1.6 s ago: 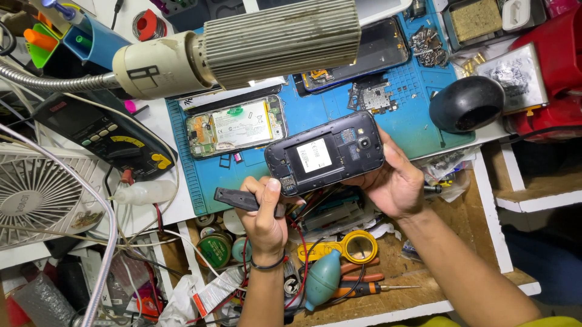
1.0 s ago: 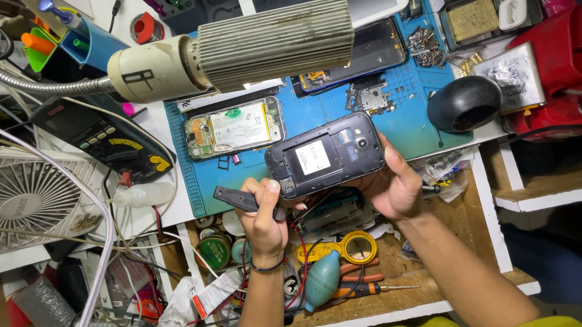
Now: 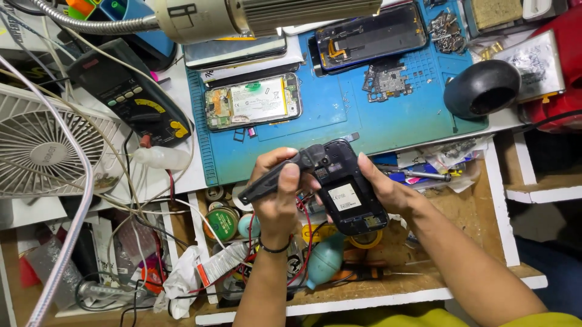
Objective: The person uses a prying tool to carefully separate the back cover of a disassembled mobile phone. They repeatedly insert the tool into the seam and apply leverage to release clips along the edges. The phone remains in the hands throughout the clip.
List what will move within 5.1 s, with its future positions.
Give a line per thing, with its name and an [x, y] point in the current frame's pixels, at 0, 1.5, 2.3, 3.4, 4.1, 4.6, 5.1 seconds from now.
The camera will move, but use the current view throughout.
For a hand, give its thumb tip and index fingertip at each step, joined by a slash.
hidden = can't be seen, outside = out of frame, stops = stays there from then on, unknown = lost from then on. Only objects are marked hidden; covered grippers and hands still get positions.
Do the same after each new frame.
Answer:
black smartphone with exposed battery bay: [348, 188] [389, 124] [388, 126] [389, 126] [386, 127] [386, 128] [366, 143]
black-handled prying tool: [280, 175] [294, 161] [307, 176] [308, 176] [298, 173] [300, 176] [285, 179]
left hand: [293, 165]/[298, 152] [306, 151]/[301, 127] [328, 161]/[328, 151] [325, 160]/[329, 152] [303, 163]/[305, 150] [313, 160]/[317, 153] [295, 171]/[302, 155]
right hand: [360, 152]/[310, 186] [355, 143]/[339, 122] [352, 149]/[336, 130] [350, 147]/[335, 130] [353, 148]/[338, 131] [352, 152]/[334, 133] [338, 175]/[323, 157]

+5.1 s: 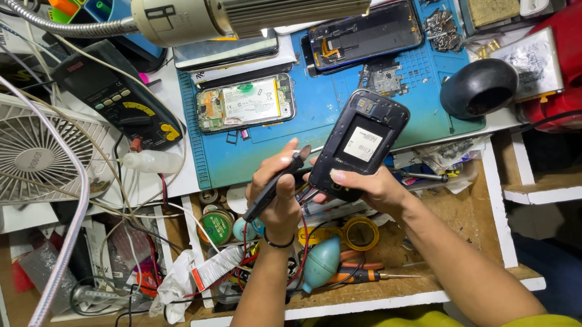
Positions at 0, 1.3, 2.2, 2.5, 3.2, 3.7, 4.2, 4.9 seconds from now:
black smartphone with exposed battery bay: [359, 145] [350, 156] [348, 156] [354, 160] [357, 161] [351, 161] [346, 157] [346, 158]
black-handled prying tool: [276, 184] [283, 174] [284, 175] [296, 201] [320, 213] [286, 196] [287, 182] [279, 162]
left hand: [286, 176]/[294, 159] [288, 160]/[293, 152] [292, 162]/[297, 153] [321, 185]/[323, 178] [334, 221]/[343, 197] [307, 187]/[305, 174] [295, 168]/[300, 161] [281, 151]/[289, 146]
right hand: [332, 178]/[316, 160] [323, 178]/[315, 178] [326, 187]/[315, 186] [332, 193]/[319, 190] [337, 198]/[323, 193] [334, 197]/[313, 180] [321, 190]/[311, 185] [326, 180]/[319, 175]

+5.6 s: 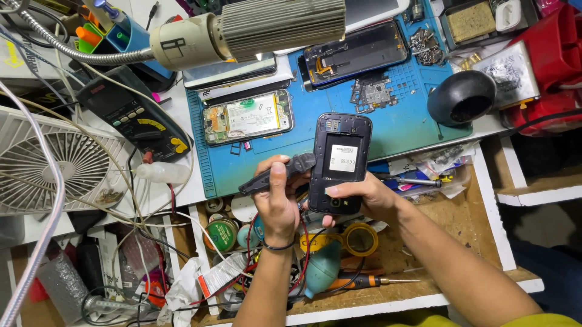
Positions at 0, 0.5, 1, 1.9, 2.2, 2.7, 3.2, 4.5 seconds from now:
black smartphone with exposed battery bay: [340, 163] [346, 154] [352, 150] [331, 174] [329, 179] [338, 182] [346, 180] [356, 173]
black-handled prying tool: [277, 174] [261, 179] [264, 179] [274, 184] [269, 182] [282, 188] [231, 195] [256, 175]
left hand: [274, 166]/[284, 159] [255, 167]/[269, 164] [260, 167]/[274, 164] [310, 168]/[287, 185] [298, 165]/[285, 184] [310, 168]/[292, 192] [223, 180]/[242, 179] [266, 165]/[264, 148]
right hand: [324, 192]/[312, 185] [336, 180]/[319, 160] [340, 174]/[323, 153] [316, 200]/[305, 195] [316, 207]/[305, 201] [332, 180]/[312, 170] [356, 143]/[310, 142] [363, 136]/[318, 150]

